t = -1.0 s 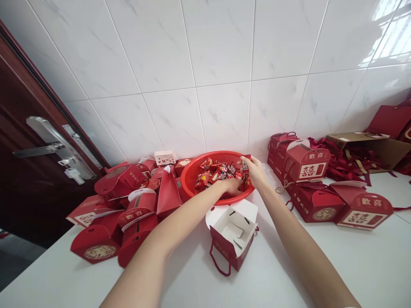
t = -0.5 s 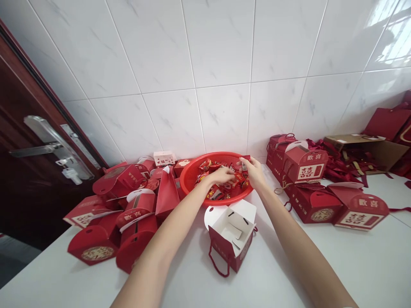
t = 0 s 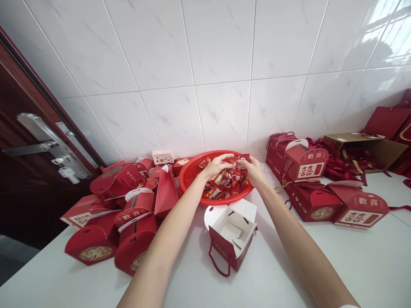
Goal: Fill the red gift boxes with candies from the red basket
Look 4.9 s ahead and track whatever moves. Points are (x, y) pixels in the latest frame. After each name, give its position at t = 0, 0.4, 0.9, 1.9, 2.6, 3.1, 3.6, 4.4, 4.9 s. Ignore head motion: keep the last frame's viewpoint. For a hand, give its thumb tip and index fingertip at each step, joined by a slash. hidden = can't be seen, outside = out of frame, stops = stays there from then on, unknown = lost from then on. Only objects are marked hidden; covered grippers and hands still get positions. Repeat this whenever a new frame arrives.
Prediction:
red gift box with cord handles: (232, 235) (232, 235) (232, 235) (227, 242) (232, 248) (238, 246) (237, 243) (385, 160) (340, 172)
bunch of red wrapped candies: (242, 163) (243, 161) (243, 166) (227, 246) hidden hidden hidden hidden hidden
left hand: (233, 166)/(236, 156) (228, 166)/(233, 157) (232, 202)/(236, 176) (214, 245)/(215, 227) (220, 244)/(227, 202) (241, 247)/(237, 243) (240, 242)/(247, 228) (221, 210)/(225, 198) (220, 210)/(224, 200)
right hand: (237, 160)/(240, 160) (237, 164)/(239, 159) (244, 172)/(239, 165) (233, 202)/(236, 205) (243, 289)/(254, 256) (246, 250)/(252, 227) (238, 258)/(232, 222) (395, 145)/(409, 124) (318, 169)/(324, 167)

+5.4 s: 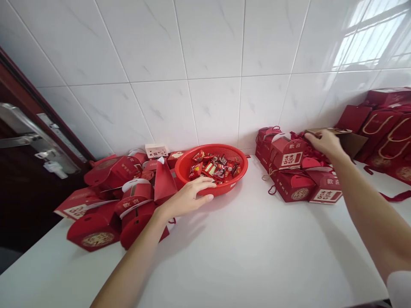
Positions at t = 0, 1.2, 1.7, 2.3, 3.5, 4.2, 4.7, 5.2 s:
red gift box with cord handles: (139, 226) (140, 237) (211, 227) (214, 229) (217, 216) stops
left hand: (214, 195)/(217, 186) (150, 208)/(149, 207) (208, 194)/(217, 200) (215, 200)/(214, 203) (196, 215)/(202, 200) unknown
right hand: (303, 135)/(306, 139) (203, 206)/(198, 202) (221, 213)/(221, 224) (222, 233)/(227, 214) (232, 205)/(235, 193) (220, 163)/(220, 163) (221, 162)/(222, 162) (216, 162)/(218, 160)

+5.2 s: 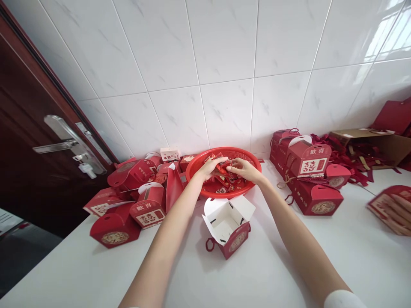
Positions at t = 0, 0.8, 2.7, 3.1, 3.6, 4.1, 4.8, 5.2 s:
red and yellow snack packet: hidden hidden (234, 160) (235, 157) (245, 155) (209, 185) (195, 192) (222, 221)
dark red patterned candy packet: hidden (234, 161) (248, 163) (251, 160) (265, 155) (243, 176) (222, 236) (222, 236)
small orange-red candy: hidden hidden hidden hidden (227, 178) (220, 238) hidden hidden
right hand: (226, 167)/(229, 164) (237, 162)/(236, 155) (242, 152)/(242, 148) (244, 148)/(244, 144) (256, 142)/(255, 133) (232, 162)/(228, 160) (221, 174)/(216, 166) (225, 203)/(219, 206)

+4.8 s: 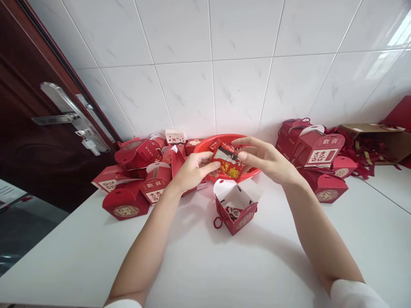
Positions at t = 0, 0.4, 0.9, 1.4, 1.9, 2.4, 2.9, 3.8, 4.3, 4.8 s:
red gift box with cord handles: (236, 207) (236, 211) (237, 210) (239, 215) (240, 216) (236, 212) (235, 207) (241, 214) (255, 205) (262, 208)
red and yellow snack packet: (227, 163) (243, 196) (240, 214) (240, 214) hidden hidden hidden hidden hidden hidden
left hand: (225, 163)/(225, 165) (223, 195)/(220, 191) (221, 206)/(221, 194) (235, 209)/(237, 186) (238, 202)/(233, 210) (234, 213)/(235, 202) (231, 207)/(235, 189) (239, 178)/(238, 170) (234, 202)/(239, 194) (235, 202)/(242, 187)
right hand: (239, 153)/(232, 147) (237, 183)/(229, 186) (249, 184)/(249, 179) (252, 222)/(248, 211) (245, 212)/(249, 198) (244, 214)/(242, 202) (245, 194)/(254, 188) (244, 193)/(238, 168) (261, 194)/(254, 182) (260, 197)/(261, 195)

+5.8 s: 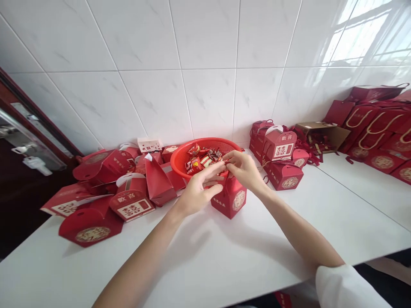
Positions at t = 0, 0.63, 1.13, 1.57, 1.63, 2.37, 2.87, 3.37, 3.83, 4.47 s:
red gift box with cord handles: (229, 195) (337, 163) (306, 169) (310, 168) stops
red gift box with cord handles: (132, 199) (132, 199) (132, 199) (132, 199) (132, 199) (173, 188) (228, 207) (227, 206) (225, 205) (220, 210)
left hand: (223, 185)/(224, 162) (188, 161)/(189, 154) (131, 148)/(126, 140) (112, 167)/(114, 161) (122, 177)/(122, 174) (154, 187)/(165, 188) (225, 212)/(225, 222) (220, 201)/(226, 212) (214, 217)/(215, 204) (210, 227)/(208, 202)
right hand: (229, 167)/(224, 161) (349, 134)/(349, 132) (310, 150)/(311, 148) unknown

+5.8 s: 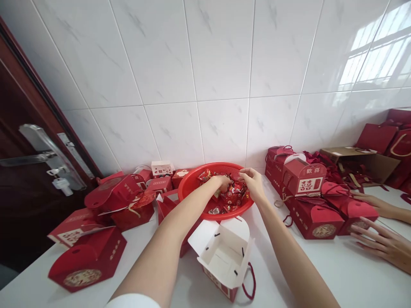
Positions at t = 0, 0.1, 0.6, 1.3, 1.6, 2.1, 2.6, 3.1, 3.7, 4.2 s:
red gift box with cord handles: (224, 258) (224, 258) (224, 258) (224, 258) (224, 258) (224, 258) (229, 262) (231, 283) (231, 283) (227, 265)
small orange-red candy: hidden hidden hidden hidden hidden (217, 177) (217, 248) (217, 248) (217, 248) hidden
red candy with white logo: hidden hidden hidden hidden (237, 191) (231, 176) (234, 215) (225, 281) stops
red floral candy packet: hidden hidden hidden hidden hidden hidden hidden (231, 201) (232, 195) (223, 251)
left hand: (223, 195)/(231, 189) (223, 198)/(232, 188) (218, 194)/(221, 192) (227, 198)/(231, 189) (227, 197)/(231, 195) (229, 180)/(229, 169) (210, 268)/(221, 241) (207, 284)/(219, 259) (209, 283)/(221, 258) (208, 269)/(221, 246)
right hand: (239, 173)/(240, 173) (239, 174)/(240, 173) (237, 174)/(238, 174) (237, 181)/(237, 176) (236, 181)/(234, 178) (225, 182)/(224, 175) (233, 224)/(227, 221) (235, 191)/(230, 190) (227, 187)/(235, 191) (219, 223)/(219, 224)

